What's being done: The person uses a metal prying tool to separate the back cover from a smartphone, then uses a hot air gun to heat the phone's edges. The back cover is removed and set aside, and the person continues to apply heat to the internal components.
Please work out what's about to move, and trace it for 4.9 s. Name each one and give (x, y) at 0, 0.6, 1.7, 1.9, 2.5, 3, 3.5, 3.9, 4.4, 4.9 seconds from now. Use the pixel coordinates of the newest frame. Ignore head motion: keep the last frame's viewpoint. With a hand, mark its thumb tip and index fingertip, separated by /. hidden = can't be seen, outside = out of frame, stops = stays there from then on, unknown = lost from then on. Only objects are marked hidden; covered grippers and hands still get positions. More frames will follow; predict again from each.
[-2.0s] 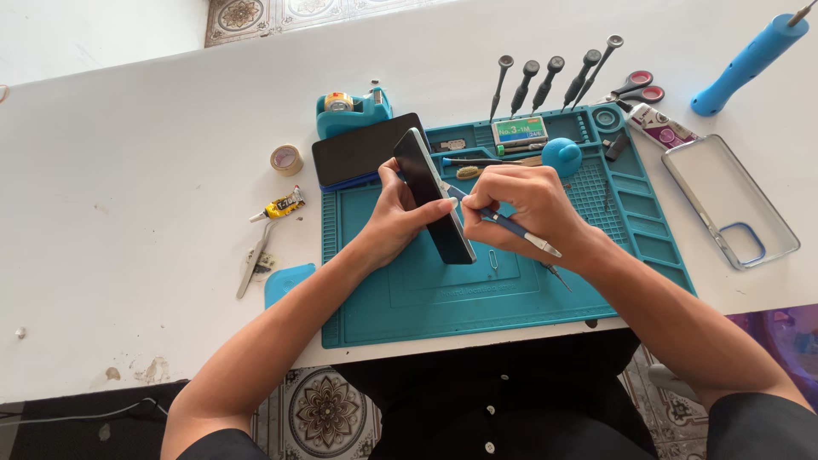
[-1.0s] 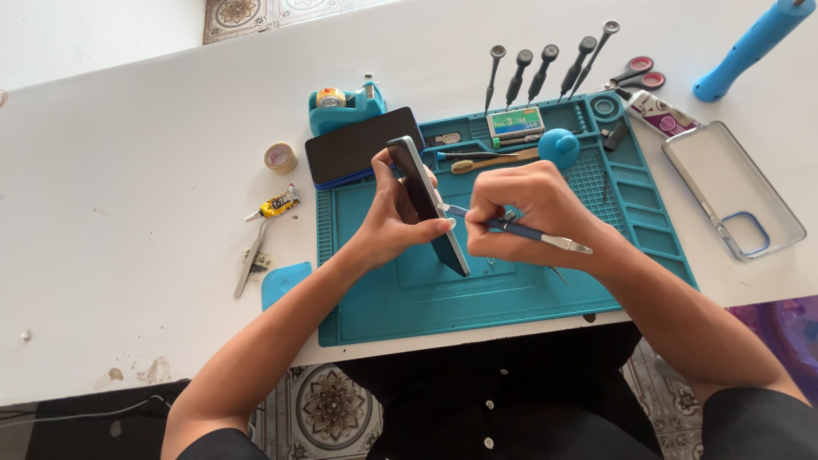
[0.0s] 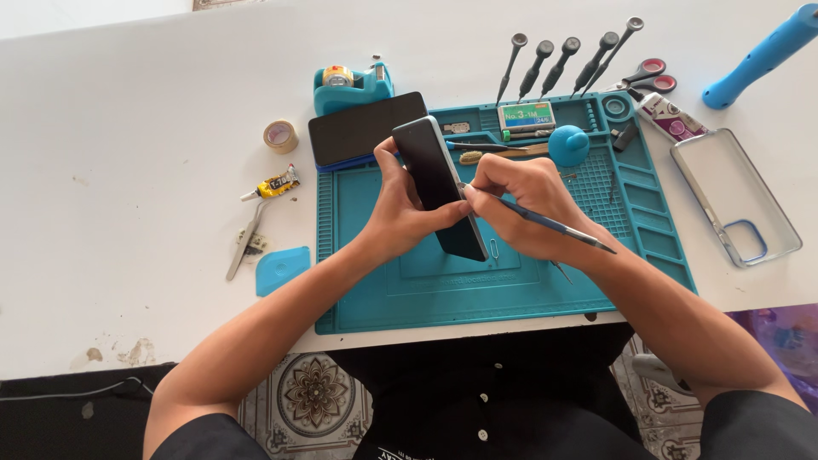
smartphone body: (438, 188) (435, 188) (408, 179) (412, 179) (412, 175) (394, 197) (390, 181) (390, 181) (408, 204) (416, 233)
light blue phone back cover: hidden hidden hidden hidden hidden (398, 160) (426, 124) (429, 119) (483, 122) (524, 111)
blue-handled metal prying tool: (537, 218) (545, 220) (491, 254) (483, 267) (464, 281) (486, 258) (524, 218) (534, 219) (554, 211) (594, 169)
left hand: (464, 206)/(414, 138) (457, 205)/(411, 139) (423, 200)/(397, 119) (428, 205)/(403, 120) (424, 207)/(405, 123) (381, 183)/(399, 117) (379, 182)/(417, 138) (374, 187)/(421, 138) (399, 181)/(453, 177) (406, 181)/(470, 210)
right hand: (472, 193)/(486, 204) (472, 187)/(484, 196) (435, 228)/(454, 227) (447, 234)/(453, 222) (448, 229)/(446, 215) (442, 202)/(453, 191) (482, 149)/(494, 144) (501, 131)/(510, 137) (541, 114)/(545, 126) (614, 70)/(609, 66)

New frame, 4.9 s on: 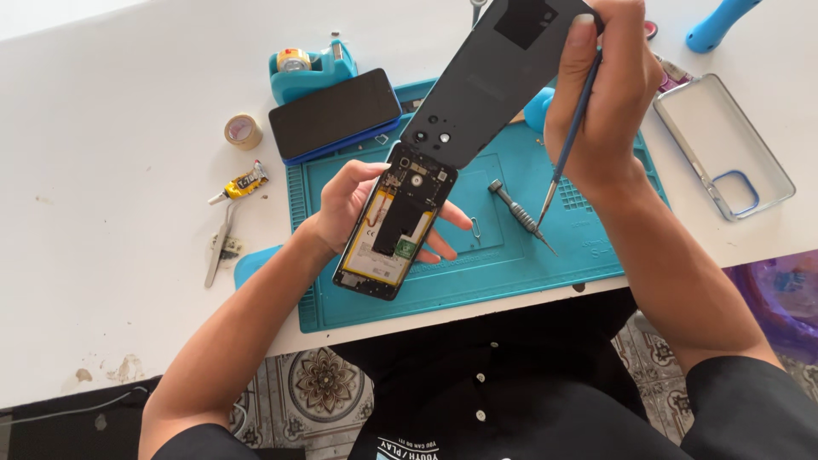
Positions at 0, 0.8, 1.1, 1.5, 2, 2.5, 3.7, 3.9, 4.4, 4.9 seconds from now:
smartphone body: (396, 220) (396, 209) (393, 198) (390, 193) (388, 193) (383, 193) (253, 134) (271, 138) (381, 169) (382, 184)
light blue phone back cover: (492, 79) (479, 73) (473, 61) (469, 60) (473, 58) (471, 62) (367, 282) stops
blue-handled metal prying tool: (571, 134) (566, 134) (564, 133) (560, 132) (561, 137) (558, 132) (491, 323) (480, 287) (506, 164) (492, 174)
left hand: (380, 166)/(450, 189) (369, 144)/(441, 176) (353, 127)/(424, 159) (352, 122)/(419, 156) (353, 118)/(418, 147) (385, 160)/(426, 165) (157, 98)/(233, 49) (175, 97)/(270, 71) (349, 106)/(378, 130) (387, 132)/(371, 129)
right hand: (584, 23)/(578, 19) (566, 25)/(571, 53) (564, 31)/(562, 55) (553, 36)/(553, 59) (556, 34)/(559, 56) (556, 39)/(558, 67) (412, 315)/(403, 279) (403, 249)/(429, 234) (446, 156)/(444, 174) (437, 170)/(428, 149)

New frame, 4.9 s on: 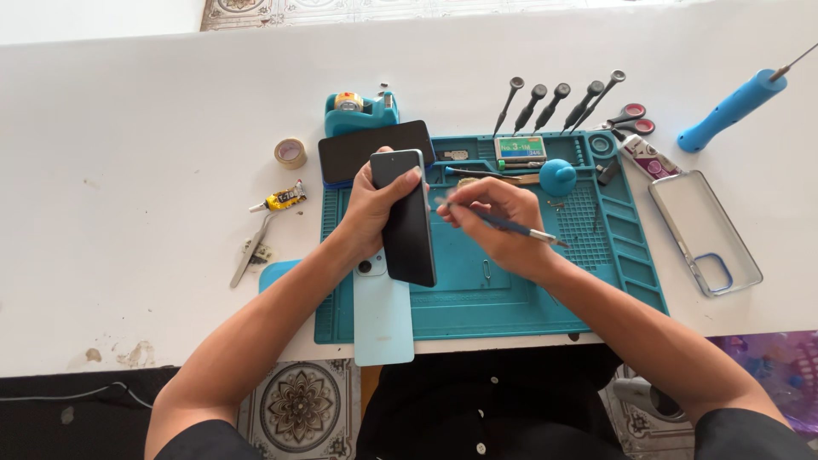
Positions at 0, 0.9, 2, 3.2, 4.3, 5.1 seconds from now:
smartphone body: (404, 217) (397, 210) (395, 208) (391, 213) stops
blue-handled metal prying tool: (505, 224) (497, 224) (501, 231) (495, 222) (496, 224) (483, 251)
left hand: (417, 173)/(402, 168) (404, 173)/(386, 167) (409, 211)/(408, 189) (397, 222)/(400, 206) stops
right hand: (457, 212)/(451, 193) (449, 213)/(439, 206) (447, 222)/(436, 213) (442, 227)/(430, 217) (443, 225)/(430, 215) (436, 236)/(429, 222)

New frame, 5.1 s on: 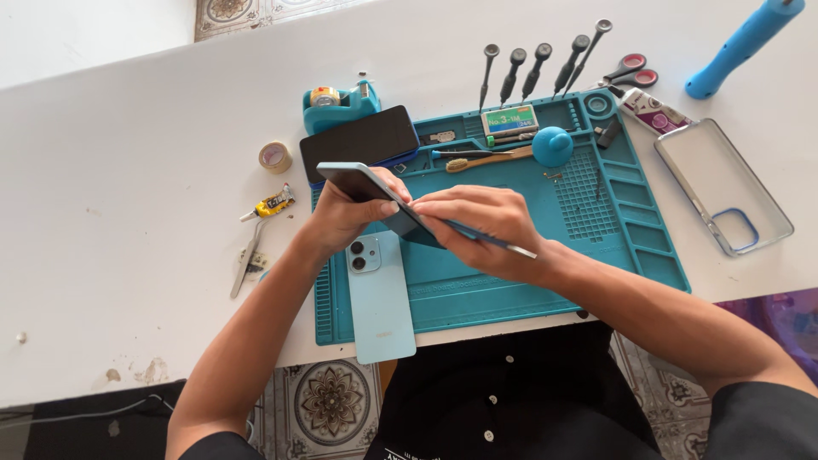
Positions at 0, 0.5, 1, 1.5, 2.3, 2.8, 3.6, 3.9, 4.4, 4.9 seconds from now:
smartphone body: (381, 203) (377, 203) (378, 201) (374, 200) (379, 201) (377, 203) (367, 191) (366, 191) (393, 214) (395, 214)
blue-handled metal prying tool: (478, 235) (483, 233) (481, 227) (480, 255) (491, 225) (493, 221) (476, 224) (467, 224) (452, 172) (452, 172)
silver precision screwdriver: hidden hidden hidden hidden hidden hidden hidden hidden (529, 240) (469, 218)
left hand: (393, 210)/(393, 193) (389, 210)/(389, 190) (392, 208)/(392, 191) (393, 206)/(394, 190) (392, 207)/(393, 191) (392, 210)/(392, 190) (347, 159)/(391, 138) (332, 151)/(401, 122) (371, 163)/(421, 132) (348, 148)/(424, 138)
right hand: (427, 225)/(418, 211) (428, 224)/(419, 211) (428, 222)/(418, 209) (428, 233)/(417, 213) (430, 216)/(420, 206) (428, 217)/(421, 208) (422, 226)/(412, 214) (432, 198)/(418, 185) (490, 199)/(514, 178) (488, 213)/(486, 210)

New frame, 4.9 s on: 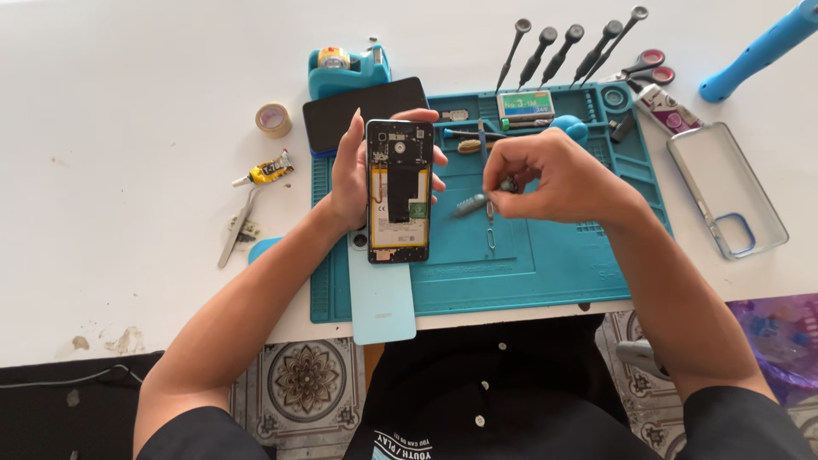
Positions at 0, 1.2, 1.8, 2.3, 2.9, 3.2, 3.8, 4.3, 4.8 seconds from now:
smartphone body: (399, 192) (367, 153) stops
silver precision screwdriver: (476, 202) (450, 188) (461, 186) stops
left hand: (356, 116)/(434, 115) (347, 134)/(380, 94) (335, 125)/(379, 96) (330, 119)/(379, 94) (337, 114)/(381, 96) stops
right hand: (495, 199)/(494, 195) (443, 191)/(468, 193) (444, 197)/(466, 156) (446, 192)/(468, 146) (452, 196)/(465, 185) (452, 192)/(463, 183) (450, 193)/(465, 187) (444, 202)/(456, 181) (448, 198)/(464, 159)

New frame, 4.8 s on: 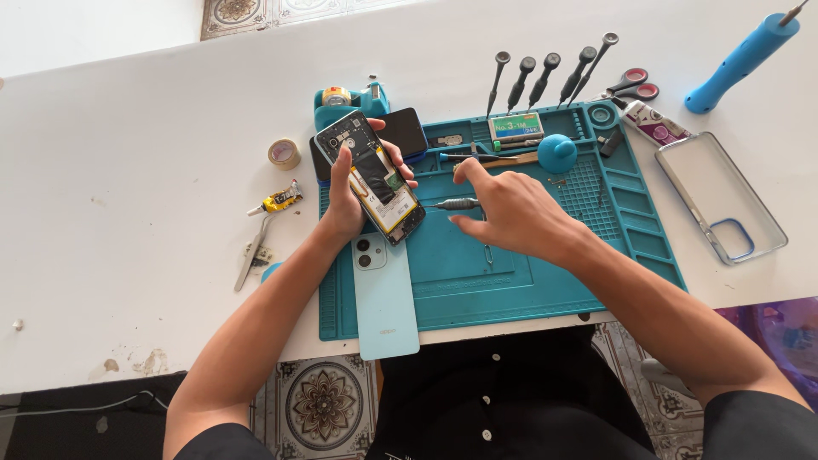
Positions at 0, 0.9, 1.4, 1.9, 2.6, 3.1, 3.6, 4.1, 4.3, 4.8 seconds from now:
smartphone body: (369, 178) (371, 177) (369, 176) (366, 178) (377, 174) (367, 159) (338, 142) (362, 149) (393, 168) (402, 175)
silver precision screwdriver: (461, 204) (464, 200) (460, 207) (464, 304) stops
blue electric tool with long metal tip: (743, 64) (743, 64) (743, 64) (743, 64) (756, 81) (480, 179) (481, 170) (490, 160) (484, 168) (484, 174)
left hand: (342, 145)/(382, 125) (346, 145)/(383, 125) (344, 146)/(382, 125) (337, 148)/(379, 122) (363, 155)/(388, 126) (361, 140)/(363, 113) (335, 126)/(320, 91) (381, 144)/(380, 131) (418, 171)/(415, 158) (430, 181)/(423, 168)
right hand: (449, 218)/(463, 180) (454, 212)/(462, 198) (454, 213)/(470, 208) (612, 49)/(675, 2) (702, 54)/(718, 59) (464, 204)/(466, 170) (461, 188)/(475, 161) (467, 178)/(480, 159) (459, 186)/(468, 175) (460, 195)/(463, 175)

